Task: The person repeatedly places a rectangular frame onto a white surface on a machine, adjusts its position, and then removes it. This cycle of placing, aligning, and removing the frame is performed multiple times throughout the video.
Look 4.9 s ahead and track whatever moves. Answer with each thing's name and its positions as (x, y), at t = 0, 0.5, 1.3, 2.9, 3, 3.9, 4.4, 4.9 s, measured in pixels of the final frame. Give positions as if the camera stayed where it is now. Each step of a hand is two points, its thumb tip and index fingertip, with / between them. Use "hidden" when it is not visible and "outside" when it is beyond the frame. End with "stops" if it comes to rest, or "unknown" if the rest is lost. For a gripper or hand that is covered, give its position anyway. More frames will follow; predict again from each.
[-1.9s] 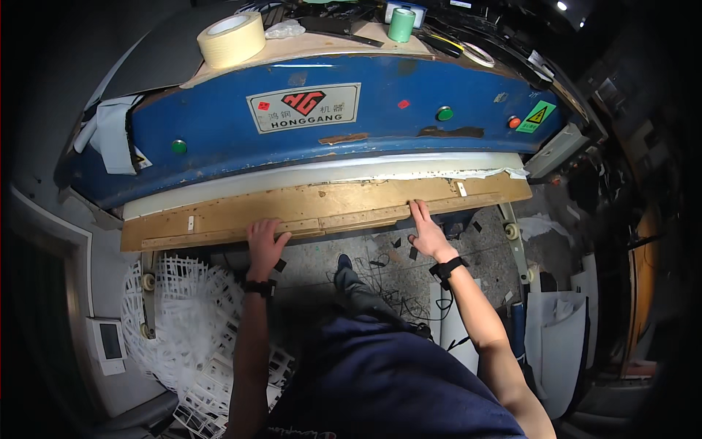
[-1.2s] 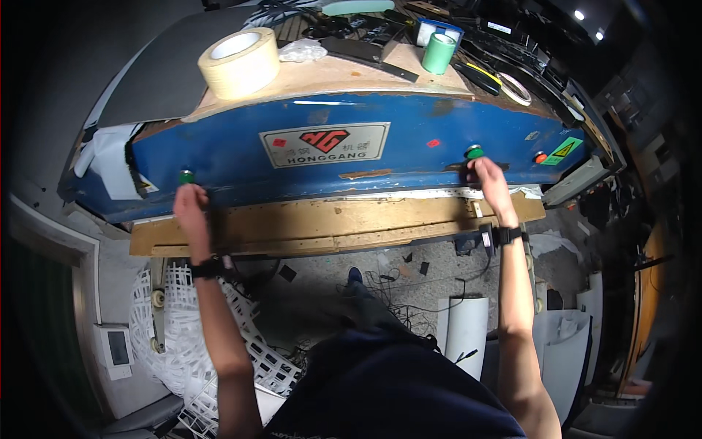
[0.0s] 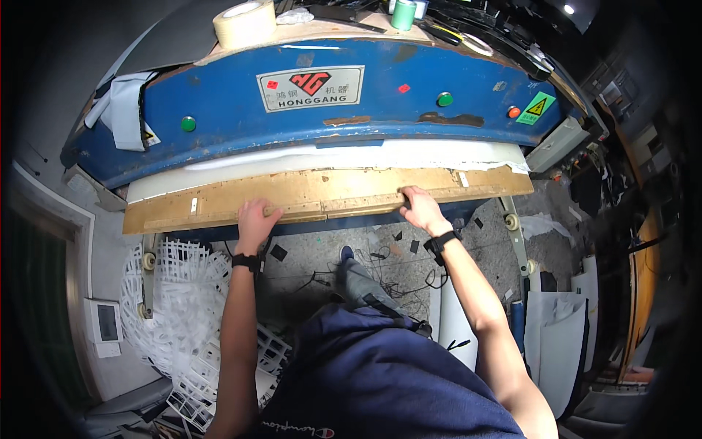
blue rectangular cutting die frame: (350, 143) (350, 143) (350, 143) (359, 196) stops
wooden sliding press table: (327, 190) (333, 223) (344, 248) (322, 261) stops
left hand: (281, 214)/(268, 208) (284, 283)/(272, 272) (281, 321)/(279, 319) (288, 278)/(281, 245) (285, 280)/(281, 245) (289, 262)/(277, 230) (294, 267)/(279, 233) (294, 266)/(279, 234)
right hand: (402, 210)/(403, 192) (408, 266)/(415, 253) (383, 248)/(382, 232) (359, 195)/(349, 183) (358, 195)/(348, 183) (354, 196)/(349, 188) stops

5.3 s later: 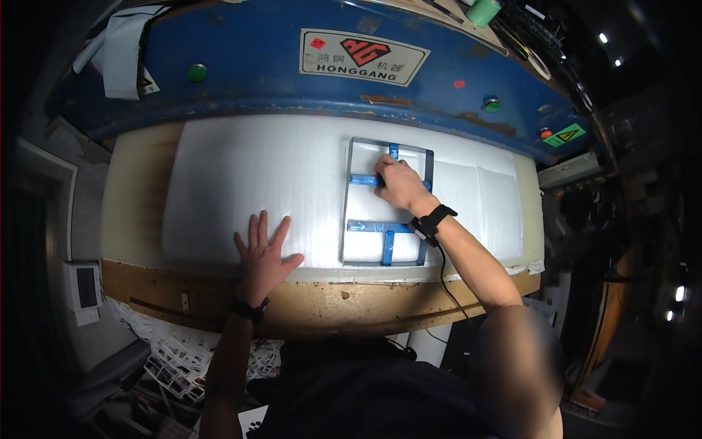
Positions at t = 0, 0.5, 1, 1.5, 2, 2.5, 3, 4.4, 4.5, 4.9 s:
blue rectangular cutting die frame: (388, 203) (394, 207) (411, 233) (404, 240) (310, 208) (300, 204) (292, 208) stops
left hand: (300, 258)/(285, 220) (298, 256)/(293, 225) (321, 273)/(344, 253) (327, 276)/(342, 255) (294, 321)/(298, 318) (235, 267)/(238, 262) (246, 251)/(240, 249) (248, 248)/(241, 259) stops
right hand: (380, 190)/(379, 176) (386, 193)/(384, 179) (404, 230)/(403, 214) (403, 227)/(397, 208) (292, 194)/(296, 184) (282, 185)/(289, 180) (324, 200)/(340, 193) (330, 237)/(344, 248) stops

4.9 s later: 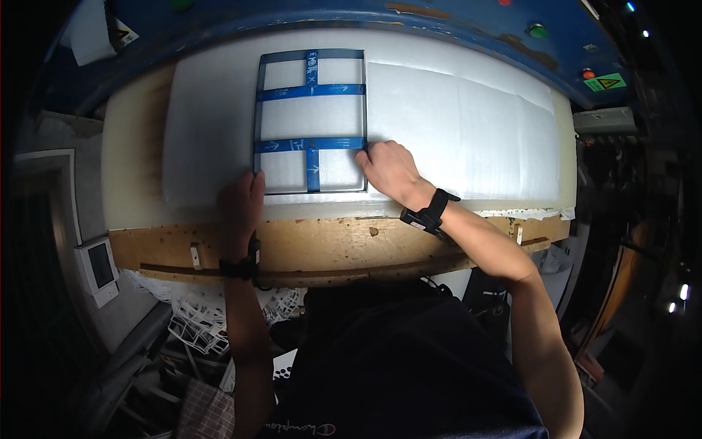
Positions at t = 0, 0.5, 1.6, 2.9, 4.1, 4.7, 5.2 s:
left hand: (261, 173)/(253, 189) (261, 173)/(253, 187) (257, 177)/(248, 189) (258, 171)/(247, 175) (260, 171)/(249, 181) stops
right hand: (358, 154)/(373, 168) (356, 154)/(371, 170) (353, 157)/(368, 170) (347, 165)/(367, 176) (379, 164)/(379, 174) (355, 172)/(377, 178) (358, 164)/(372, 172)

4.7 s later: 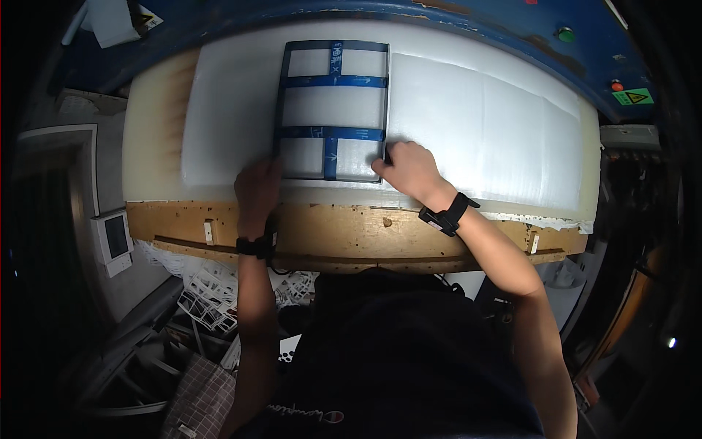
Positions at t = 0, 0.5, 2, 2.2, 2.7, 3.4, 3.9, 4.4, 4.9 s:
blue rectangular cutting die frame: (332, 110) (333, 107) hidden hidden hidden hidden hidden (301, 302) (301, 302)
wooden sliding press table: (365, 170) (365, 170) (369, 209) (366, 213) (373, 233) (369, 223) (359, 227) (339, 260) (349, 264)
left hand: (279, 160)/(270, 171) (281, 158)/(271, 167) (298, 243)/(279, 229) (297, 241)/(278, 226) (218, 233)/(223, 228) (268, 244)/(258, 237) (279, 259)/(267, 251) (266, 313)/(253, 306) (275, 334)/(265, 323)
right hand: (373, 162)/(395, 170) (376, 154)/(390, 163) (438, 256)/(466, 238) (437, 257)/(464, 237) (529, 253)/(524, 242) (430, 259)/(442, 244) (428, 265)/(433, 254) (412, 321)/(420, 312) (408, 347)/(413, 336)

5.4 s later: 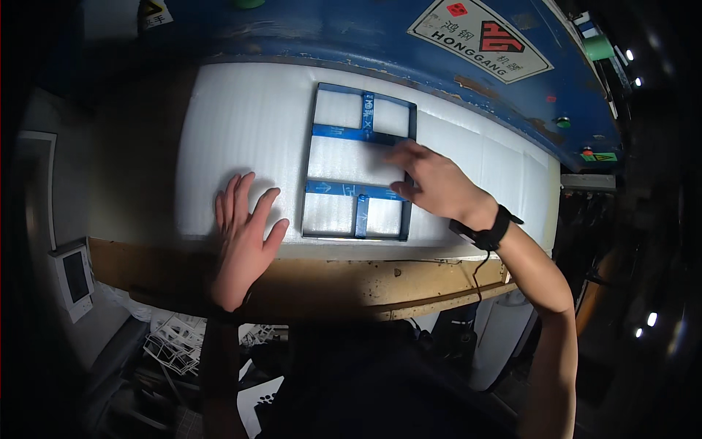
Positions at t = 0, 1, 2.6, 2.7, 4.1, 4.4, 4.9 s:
blue rectangular cutting die frame: (360, 161) (369, 173) (367, 173) (367, 173) (422, 297) (370, 254) (263, 207)
right hand: (401, 186)/(393, 162) (363, 159)/(357, 131) (358, 143)/(358, 129) (359, 143)/(358, 129) (424, 212)/(429, 202) (376, 185)/(389, 184) (293, 167)/(302, 171)

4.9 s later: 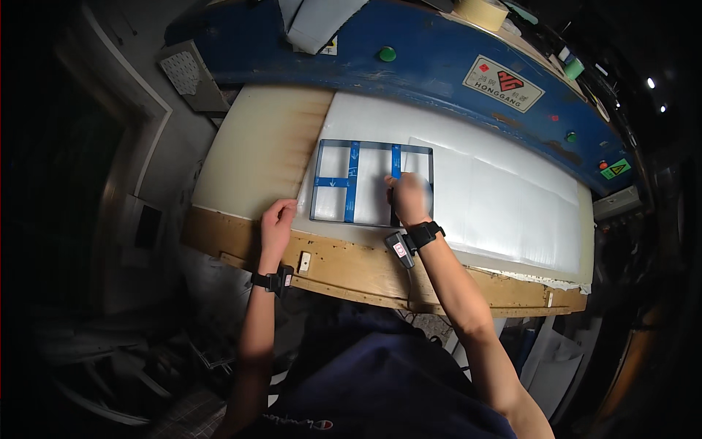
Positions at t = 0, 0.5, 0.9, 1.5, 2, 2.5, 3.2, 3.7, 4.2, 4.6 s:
blue rectangular cutting die frame: (373, 183) (370, 184) (367, 185) (365, 185) (368, 185) (376, 196) (360, 171) stops
left hand: (291, 207)/(296, 202) (302, 188)/(305, 186) (309, 193)/(307, 190) (310, 194)/(307, 191) (315, 189)/(302, 198) (298, 192)/(298, 210) (319, 221)/(320, 238) (324, 219)/(324, 234) (293, 204)/(284, 220) (318, 194)/(301, 206)
right hand: (386, 177)/(393, 180) (385, 180)/(390, 183) (380, 180)/(385, 183) (402, 199)/(411, 193) (418, 204)/(426, 213) (434, 180)/(440, 183) (389, 132)/(395, 132) (385, 137)/(388, 138) (398, 169)/(413, 177) (385, 213)/(403, 218)

